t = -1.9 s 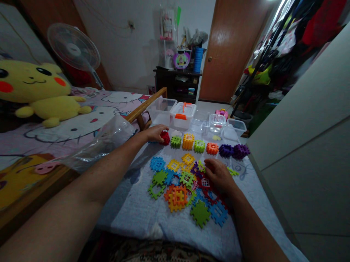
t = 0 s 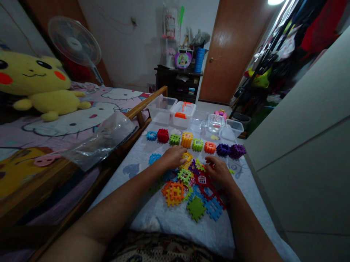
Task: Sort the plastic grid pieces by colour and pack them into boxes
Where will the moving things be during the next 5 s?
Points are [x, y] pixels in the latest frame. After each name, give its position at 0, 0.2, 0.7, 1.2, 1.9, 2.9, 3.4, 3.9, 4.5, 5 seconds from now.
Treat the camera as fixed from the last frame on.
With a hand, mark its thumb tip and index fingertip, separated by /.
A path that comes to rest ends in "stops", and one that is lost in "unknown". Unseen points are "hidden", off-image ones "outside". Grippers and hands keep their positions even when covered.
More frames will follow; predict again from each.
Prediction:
yellow grid piece: [187, 157] [187, 157] [182, 153] [177, 154] [177, 154] [177, 152] [179, 153] [180, 151] [190, 135] [189, 134]
left hand: [185, 160]/[187, 154] [188, 163]/[185, 156] [179, 151]/[182, 150] [171, 159]/[171, 153] [169, 157]/[171, 154] [179, 156]/[175, 149] [178, 159]/[178, 152] [181, 154]/[181, 146] [186, 139]/[192, 132] [185, 140]/[193, 130]

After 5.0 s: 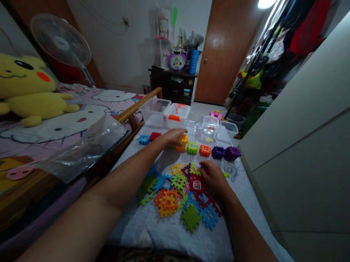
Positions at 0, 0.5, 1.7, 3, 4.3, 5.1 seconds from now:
blue grid piece: [152, 170] [152, 170] [147, 165] [152, 155] [144, 159] [147, 165]
left hand: [180, 144]/[187, 133] [179, 145]/[186, 133] [151, 165]/[148, 159] [150, 158]/[151, 153] [145, 164]/[149, 150] [144, 173]/[153, 157]

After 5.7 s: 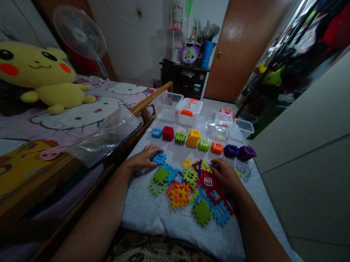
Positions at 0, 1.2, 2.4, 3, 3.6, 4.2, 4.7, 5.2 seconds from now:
blue grid piece: [159, 158] [157, 129] stops
solid green piece: [161, 175] [161, 175] [161, 175] [164, 171] [161, 154] hidden hidden hidden
solid blue piece: [170, 172] [170, 172] [170, 172] [170, 172] [170, 172] [172, 164] [175, 157] [176, 156]
left hand: [156, 165]/[164, 153] [154, 135]/[158, 128] [157, 139]/[158, 125] [168, 178]/[172, 165] [166, 160]/[168, 151] [167, 170]/[173, 159] [174, 156]/[179, 153] [168, 165]/[175, 155]

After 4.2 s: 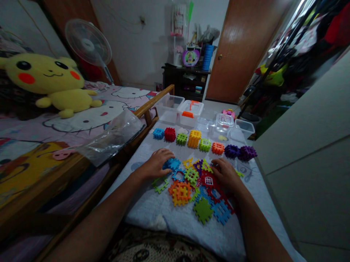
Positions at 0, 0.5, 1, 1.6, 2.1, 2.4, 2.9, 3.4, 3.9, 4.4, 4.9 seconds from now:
solid blue piece: [173, 163] [176, 156] [178, 156] [178, 156] [178, 156] [178, 156] [178, 156] [179, 157] [180, 157] [180, 158] [165, 146]
left hand: [169, 170]/[175, 159] [175, 156]/[180, 153] [170, 165]/[176, 155] [163, 172]/[171, 167] [163, 168]/[172, 157] [164, 172]/[170, 162] [164, 172]/[171, 163] [175, 160]/[182, 154] [175, 161]/[182, 156] [174, 161]/[182, 156] [161, 152]/[169, 143]

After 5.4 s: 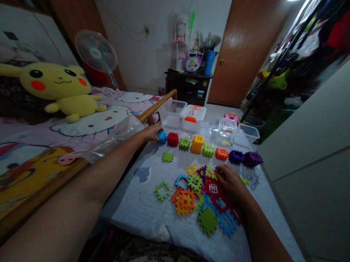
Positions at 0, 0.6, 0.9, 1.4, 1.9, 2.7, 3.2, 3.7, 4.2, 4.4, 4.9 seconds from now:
green open frame piece: [163, 191] [163, 191] [163, 191] [163, 191] [163, 191] [163, 191] [164, 190] [165, 176] [164, 176] [165, 172] [169, 156]
left hand: [158, 139]/[163, 132] [158, 141]/[164, 129] [159, 144]/[162, 130] [160, 144]/[162, 130] [164, 161]/[169, 154] [166, 165]/[171, 160] [159, 185]/[165, 183] [161, 174]/[165, 170] [163, 184]/[168, 171] [164, 179]/[170, 167] [168, 162]/[174, 154]

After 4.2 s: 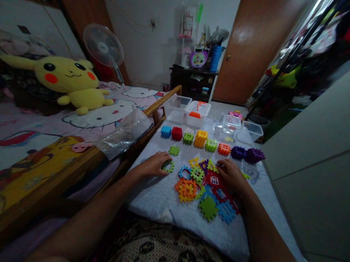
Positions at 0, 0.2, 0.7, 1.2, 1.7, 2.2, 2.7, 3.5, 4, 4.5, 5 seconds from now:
solid green piece: [174, 151] [174, 151] [174, 150] [175, 151] [182, 140] [190, 135] stops
green open frame piece: [168, 167] [169, 163] [173, 149] [174, 150] [182, 140] [190, 134] stops
green window grid piece: [197, 174] [197, 174] [197, 174] [197, 174] [197, 174] [197, 174] [197, 174] [197, 174] [194, 165] [191, 161] [191, 161]
blue open frame piece: [185, 173] [185, 173] [185, 173] [185, 173] [185, 173] [185, 173] [185, 173] [186, 169] [187, 166] [184, 170] [184, 170]
solid green piece: [208, 208] [208, 208] [208, 208] [208, 208] [208, 208] [208, 208] [208, 208] [208, 208] [208, 208] [208, 208] [206, 201]
left hand: [166, 174]/[172, 163] [168, 170]/[173, 159] [172, 155]/[177, 147] [173, 155]/[177, 149] [180, 146]/[184, 138] [187, 141]/[191, 134] [187, 141]/[192, 131] [195, 184]/[201, 167] [195, 173]/[195, 161] [206, 202]/[211, 185] [205, 212]/[216, 193]
right hand: [218, 168]/[216, 165] [218, 168]/[216, 165] [219, 168]/[216, 166] [218, 167]/[216, 165] [218, 168]/[216, 166] [219, 169]/[216, 167] [219, 168]/[216, 166] [221, 167]/[217, 164] [219, 168]/[215, 165] [231, 166]/[223, 160] [226, 165]/[221, 162]

